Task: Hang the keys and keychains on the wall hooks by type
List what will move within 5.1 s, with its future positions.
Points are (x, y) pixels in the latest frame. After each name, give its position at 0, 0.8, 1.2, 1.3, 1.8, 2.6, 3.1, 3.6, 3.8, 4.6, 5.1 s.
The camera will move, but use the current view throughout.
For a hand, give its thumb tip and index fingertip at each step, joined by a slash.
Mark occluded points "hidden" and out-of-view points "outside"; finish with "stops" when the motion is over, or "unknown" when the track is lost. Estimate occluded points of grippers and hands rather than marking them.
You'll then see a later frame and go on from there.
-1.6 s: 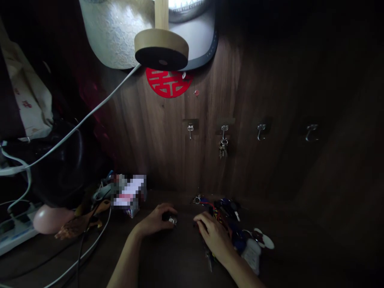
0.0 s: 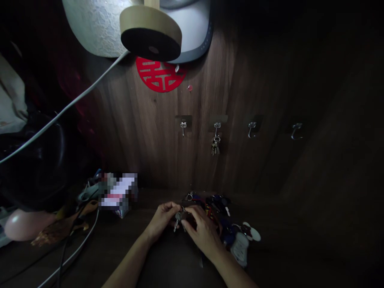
ring of silver keys: (178, 220) (189, 213) (188, 215) (185, 217) (184, 219) (221, 181) (224, 143) (220, 146) stops
left hand: (182, 206)/(179, 214) (188, 221)/(185, 209) (187, 212)/(182, 215) (187, 211)/(182, 215) (188, 212)/(184, 217) (183, 206)/(180, 208) (182, 205)/(180, 206) (182, 203)/(180, 206) (182, 203)/(180, 206) (185, 208)/(183, 210) (186, 212)/(187, 212)
right hand: (186, 220)/(183, 211) (196, 209)/(191, 208) (195, 209)/(190, 207) (195, 209)/(190, 207) (192, 211)/(190, 215) (227, 172)/(223, 174) (228, 133)/(227, 136) (224, 136)/(220, 140) (225, 143)/(220, 142) (238, 203)/(231, 198) (241, 210)/(233, 207)

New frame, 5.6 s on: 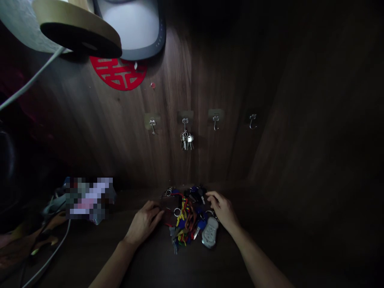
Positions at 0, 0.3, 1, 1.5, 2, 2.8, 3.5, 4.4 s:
grey fob keychain with white charm: (210, 232) (210, 232) (210, 232) (210, 232) (210, 232) (210, 232) (225, 234) (224, 238)
silver keys on red cord: (173, 238) (159, 230) stops
dark key bunch with blue tag: (171, 193) (171, 193) (171, 193) (171, 193) (171, 193) (167, 194) (168, 192) (159, 192)
key with colorful braided cord: (183, 233) (183, 233) (183, 233) (183, 233) (183, 233) (186, 223) (185, 221) (182, 227)
blue-headed key: (200, 226) (200, 226) (200, 226) (200, 226) (200, 226) (200, 226) (215, 229) (212, 211)
left hand: (163, 212)/(164, 218) (150, 205)/(150, 213) (165, 216)/(170, 216) (157, 208)/(162, 203) (170, 222)/(177, 216) (157, 206)/(157, 208) (160, 200)/(160, 203) (159, 196)/(159, 196)
right hand: (211, 197)/(205, 196) (212, 197)/(206, 196) (212, 195)/(208, 194) (219, 192)/(215, 191) (208, 197)/(202, 198) (200, 220)/(197, 224) (193, 210)/(184, 203) (203, 197)/(198, 198)

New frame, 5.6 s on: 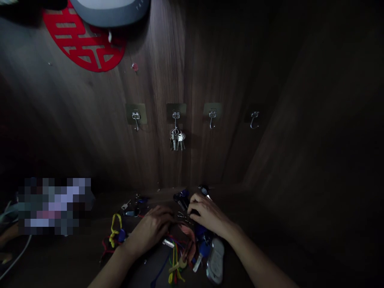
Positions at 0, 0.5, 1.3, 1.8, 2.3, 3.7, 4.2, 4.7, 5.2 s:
black-headed key: (205, 192) (205, 192) (205, 192) (205, 192) (205, 192) (198, 216) (181, 209) (200, 190) (220, 148)
key with colorful braided cord: (170, 244) (159, 242) stops
orange strap keychain: (188, 238) (174, 233) (164, 224) stops
left hand: (170, 223)/(178, 223) (158, 214)/(158, 219) (153, 209)/(151, 215) (153, 208)/(152, 214) (153, 208)/(152, 214) (188, 209)/(191, 198) (179, 208)/(177, 209) (157, 197)/(159, 195) (159, 204)/(163, 204)
right hand: (191, 215)/(187, 216) (197, 206)/(194, 209) (195, 203)/(187, 196) (210, 191)/(202, 188) (204, 195)/(200, 187) (198, 195)/(198, 201) (185, 208)/(186, 212) (197, 180)/(197, 188) (216, 132)/(216, 139)

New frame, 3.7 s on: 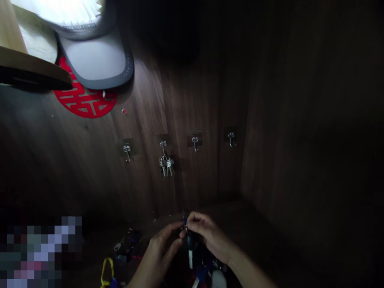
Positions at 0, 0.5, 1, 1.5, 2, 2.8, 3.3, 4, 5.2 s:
black-headed key: (190, 246) (174, 240) (190, 216) (202, 171) (197, 171) (193, 172) stops
left hand: (181, 239)/(184, 226) (171, 240)/(171, 241) (150, 230)/(153, 227) (154, 237)/(159, 237) (153, 238)/(158, 236) (155, 237)/(159, 237) (167, 245)/(173, 242) (186, 274)/(185, 285) (169, 248)/(174, 235)
right hand: (188, 222)/(190, 228) (177, 238)/(180, 243) (187, 206)/(189, 214) (197, 157)/(200, 162) (196, 159)/(196, 163) (202, 193)/(200, 195) (196, 213)/(195, 215) (203, 246)/(201, 251) (185, 218)/(188, 223)

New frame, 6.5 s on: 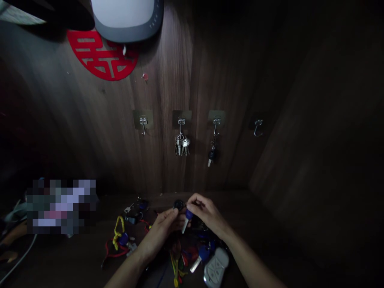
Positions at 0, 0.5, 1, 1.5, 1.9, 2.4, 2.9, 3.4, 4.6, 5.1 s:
blue key with black fob: (186, 214) (193, 207) (214, 182) (224, 147) (219, 148) stops
grey fob keychain with white charm: (216, 267) (216, 267) (216, 267) (216, 267) (216, 267) (216, 267) (216, 267) (216, 267) (220, 270) (213, 252)
key with colorful braided cord: (168, 250) (168, 250) (168, 250) (168, 250) (168, 250) (168, 250) (168, 250) (181, 272) (147, 233) (147, 233)
blue-headed key: (202, 255) (202, 255) (202, 255) (202, 255) (202, 255) (202, 255) (202, 255) (202, 255) (186, 221) (168, 212)
left hand: (181, 209)/(188, 214) (182, 211)/(184, 218) (174, 214)/(178, 215) (172, 215)/(177, 215) (172, 215)/(177, 215) (173, 215)/(177, 215) (173, 216)/(177, 216) (187, 230)/(195, 229) (177, 219)/(184, 208) (190, 224)/(195, 222)
right hand: (187, 206)/(188, 209) (197, 195)/(197, 201) (217, 168)/(217, 173) (227, 133)/(225, 136) (221, 133)/(220, 137) (222, 150)/(218, 149) (220, 172)/(217, 166) (219, 198)/(214, 196) (218, 241)/(215, 241) (203, 218)/(204, 218)

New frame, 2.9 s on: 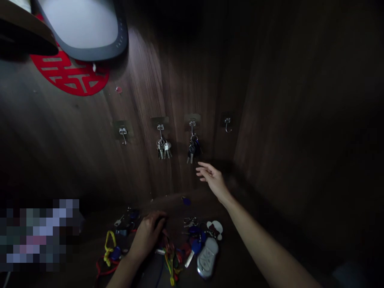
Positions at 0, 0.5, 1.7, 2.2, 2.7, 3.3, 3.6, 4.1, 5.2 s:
grey fob keychain with white charm: (207, 258) (207, 258) (207, 255) (195, 239) (177, 236) (183, 239) (184, 239) (190, 212) (192, 150)
key with colorful braided cord: (163, 254) (173, 268) (137, 239) stops
blue-headed key: (195, 249) (195, 249) (176, 220) (159, 216) stops
left hand: (163, 218)/(168, 217) (177, 228)/(184, 226) (168, 220)/(173, 209) (179, 221)/(184, 219) (178, 219)/(178, 222) (175, 219)/(178, 217) (171, 218)/(172, 212) (175, 223)/(179, 224) (177, 229)/(180, 229)
right hand: (200, 169)/(198, 164) (203, 192)/(199, 192) (207, 232)/(204, 232) (189, 213)/(191, 213) (182, 212)/(182, 210) (179, 220)/(180, 221) (180, 217)/(184, 223) (194, 194)/(194, 200) (198, 133)/(199, 138)

